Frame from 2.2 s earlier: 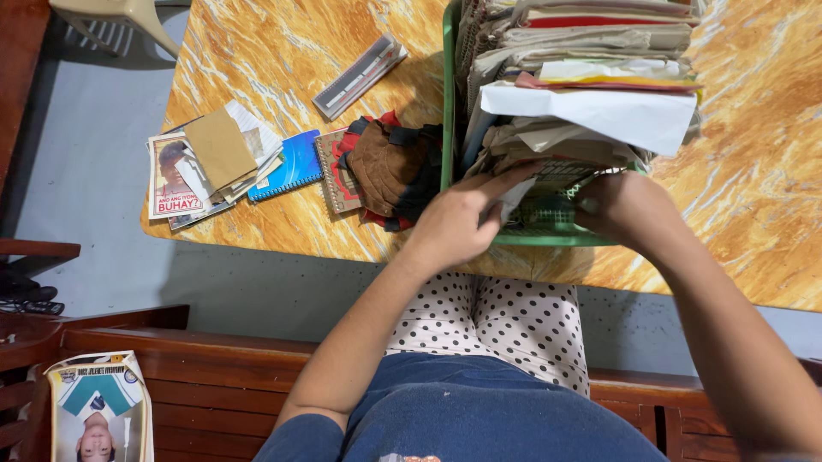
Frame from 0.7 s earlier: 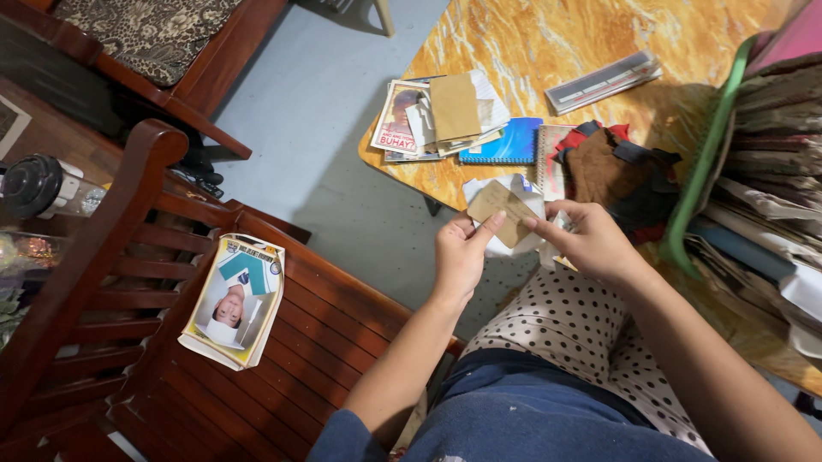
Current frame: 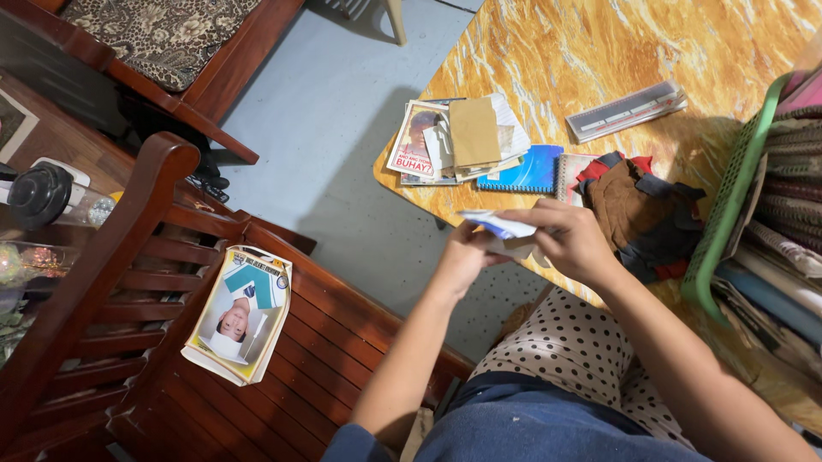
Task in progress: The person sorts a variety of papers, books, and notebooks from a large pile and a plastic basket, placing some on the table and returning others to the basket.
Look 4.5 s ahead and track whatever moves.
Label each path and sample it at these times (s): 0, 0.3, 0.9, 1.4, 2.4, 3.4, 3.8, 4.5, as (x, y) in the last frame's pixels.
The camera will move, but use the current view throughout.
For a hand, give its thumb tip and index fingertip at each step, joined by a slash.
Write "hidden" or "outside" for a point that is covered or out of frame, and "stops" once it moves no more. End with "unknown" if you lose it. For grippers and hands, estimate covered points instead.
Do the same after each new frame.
small brown paper envelope: (511, 246) (490, 234) (485, 183) (482, 149) hidden hidden hidden hidden
white paper slip with blue stripe: (498, 225) (521, 216) (515, 203) (528, 186) (538, 142) (585, 235) (625, 286) hidden
crumpled white paper scrap: (542, 255) (552, 246) (539, 239) (551, 209) (565, 122) (591, 247) (625, 297) hidden
green plastic basket full of papers: (771, 218) (771, 218) (771, 218) (771, 218) (771, 218) (771, 218) (771, 218) outside
left hand: (491, 227)/(497, 216) (469, 191)/(504, 199) (509, 200)/(520, 214) (493, 168)/(485, 138) (488, 181)/(478, 143) (591, 231)/(581, 216) (625, 265)/(619, 246) (781, 345)/(775, 317)
right hand: (541, 232)/(508, 213) (545, 216)/(525, 212) (527, 203)/(516, 207) (543, 182)/(540, 188) (545, 121)/(532, 130) (586, 220)/(576, 207) (626, 254)/(622, 260) (759, 360)/(740, 335)

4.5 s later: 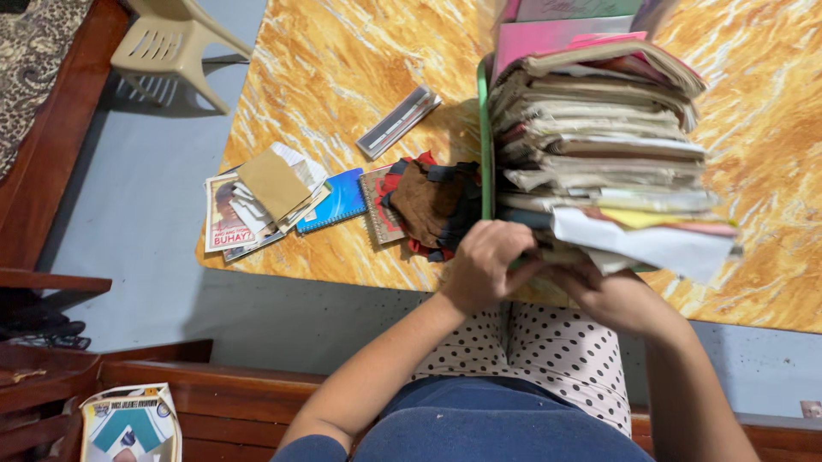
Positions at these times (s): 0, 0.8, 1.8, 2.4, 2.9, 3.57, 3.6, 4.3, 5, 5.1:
red and yellow dictionary: hidden hidden (333, 248) (354, 251) (382, 215) (320, 247) stops
round brown, red and dark patchwork rag: (430, 203) (430, 203) (430, 203) (427, 204) (423, 193) (394, 183) stops
striped wiping cloth: hidden hidden hidden hidden hidden hidden hidden outside outside (231, 417)
green plastic basket full of papers: (591, 160) (546, 147) stops
left hand: (546, 264)/(529, 246) (552, 241)/(545, 221) (281, 234)/(353, 230) (295, 237)/(354, 207) (402, 218)/(351, 198) (305, 448)/(280, 441) outside/(282, 458) outside outside (242, 418)/(206, 415)
right hand: (555, 278)/(542, 264) (638, 180)/(642, 158) (448, 249)/(442, 238) (428, 199)/(439, 189) (403, 226)/(400, 203) (308, 412)/(293, 403) (306, 422)/(291, 414) outside (255, 450)/(208, 446) (261, 415)/(213, 391)

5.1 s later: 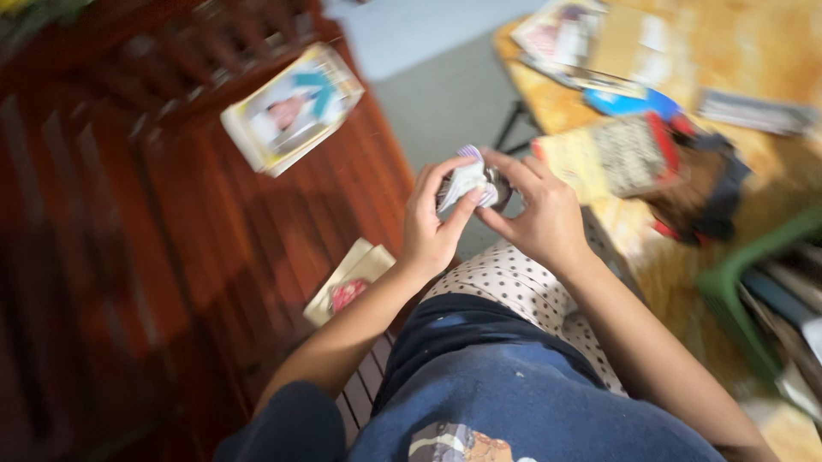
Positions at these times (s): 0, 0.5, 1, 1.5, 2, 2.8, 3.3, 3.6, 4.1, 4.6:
red and yellow dictionary: (606, 159) (606, 159) (645, 180) (653, 178) (605, 189) (609, 195) (620, 166) (679, 166) (692, 151) (706, 168)
striped wiping cloth: (473, 182) (670, 241) (679, 275) (589, 171) (585, 182) (660, 178) (716, 208) (677, 221) (652, 174) (652, 170)
left hand: (479, 192)/(469, 161) (676, 257)/(704, 222) (599, 238)/(617, 149) (597, 240)/(577, 164) (542, 192)/(546, 181) (561, 195)/(569, 209) (558, 179)/(564, 189) (607, 177)/(600, 152) (624, 127)/(672, 152) (621, 137)/(676, 156)
right hand: (480, 206)/(488, 154) (638, 260)/(670, 229) (673, 280)/(684, 265) (576, 207)/(587, 194) (558, 203)/(578, 211) (624, 199)/(637, 188) (711, 202)/(706, 203) (654, 197)/(647, 188) (626, 196)/(633, 166) (619, 191)/(636, 177)

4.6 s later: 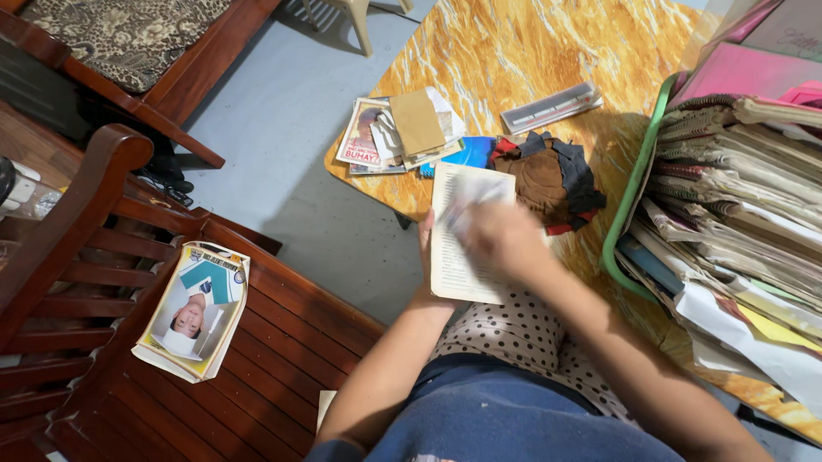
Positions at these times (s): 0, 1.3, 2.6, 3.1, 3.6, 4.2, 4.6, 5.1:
red and yellow dictionary: (471, 232) (506, 188) stops
round brown, red and dark patchwork rag: (547, 181) (547, 181) (540, 41) (519, 51) stops
striped wiping cloth: (475, 205) (557, 255) (551, 245) (648, 267) (810, 304) (817, 270) (785, 271) (812, 261)
black martial arts book: hidden hidden hidden hidden (745, 249) (742, 256) (732, 270) (663, 213)
left hand: (427, 208)/(479, 189) (506, 161)/(491, 136) (599, 68)/(560, 28) (665, 313)/(729, 277) (751, 219)/(729, 167) (716, 264)/(684, 219) (709, 254)/(695, 231) (612, 216)/(607, 203)
right hand: (465, 236)/(469, 218) (547, 260)/(547, 240) (552, 280)/(548, 255) (585, 330)/(591, 297) (814, 307)/(804, 301) (819, 253)/outside (788, 259)/(797, 248) (812, 259)/outside

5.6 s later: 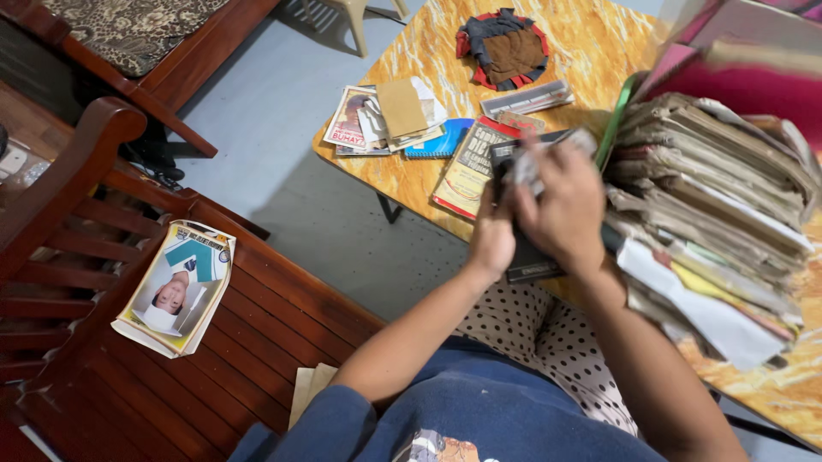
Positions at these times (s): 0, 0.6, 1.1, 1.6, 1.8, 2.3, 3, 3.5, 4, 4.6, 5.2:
red and yellow dictionary: (473, 167) (473, 167) (473, 167) (473, 167) (473, 167) (473, 167) (601, 149) (562, 111) hidden hidden hidden
striped wiping cloth: (546, 160) (560, 128) (529, 200) (508, 251) (518, 254) (534, 246) (573, 256) (573, 296) (675, 341) (702, 237) (809, 257)
black martial arts book: (529, 208) (496, 186) (468, 183) (475, 152) (502, 162) (518, 166) (564, 172) (560, 158) stops
green plastic basket full of papers: (706, 199) (706, 199) (706, 199) (706, 199) (706, 199) (706, 199) (747, 197) (729, 194) (739, 195) (742, 181) (742, 181)
left hand: (506, 189)/(512, 173) (458, 170)/(465, 154) (459, 182)/(465, 175) (483, 141)/(451, 121) (503, 167)/(466, 134) (519, 156)/(490, 136) (556, 159)/(553, 158) (606, 191)/(573, 130) (611, 244)/(604, 190) (626, 244)/(628, 192) (690, 242)/(677, 203)
right hand: (519, 181)/(523, 139) (525, 158)/(539, 150) (488, 197)/(475, 193) (530, 229)/(511, 230) (550, 234)/(526, 232) (568, 228)/(550, 224) (613, 246)/(593, 241) (613, 279)/(589, 276) (700, 329)/(709, 317) (710, 217)/(722, 208) outside

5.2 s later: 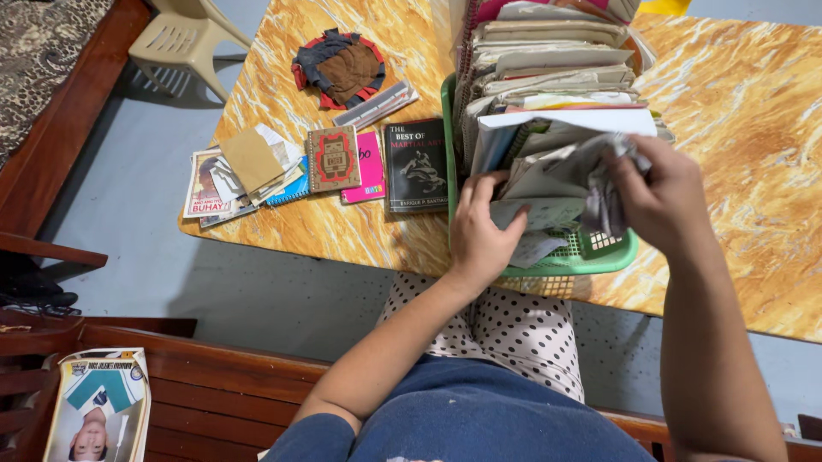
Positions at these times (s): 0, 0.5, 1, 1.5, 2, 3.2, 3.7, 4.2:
striped wiping cloth: (609, 190) (597, 185) (579, 192) (578, 183) (593, 222) (469, 249) (459, 240) (458, 220)
black martial arts book: (416, 166) (416, 166) (416, 166) (416, 166) (416, 166) (416, 166) (402, 188) (389, 209)
creased white lined paper: (537, 249) (537, 249) (537, 249) (542, 253) (517, 231) (396, 219) (415, 168) (435, 133)
left hand: (526, 208)/(503, 179) (521, 222)/(495, 182) (507, 207)/(503, 203) (548, 255)/(546, 240) (493, 220)/(503, 202) (395, 238)/(397, 222) (429, 211)/(430, 193) (385, 255)/(391, 227)
right hand: (607, 154)/(606, 147) (608, 149)/(583, 143) (585, 165)/(588, 141) (586, 159)/(587, 139) (603, 206)/(586, 201) (429, 220)/(442, 219) (443, 181)/(449, 173) (458, 158)/(467, 148)

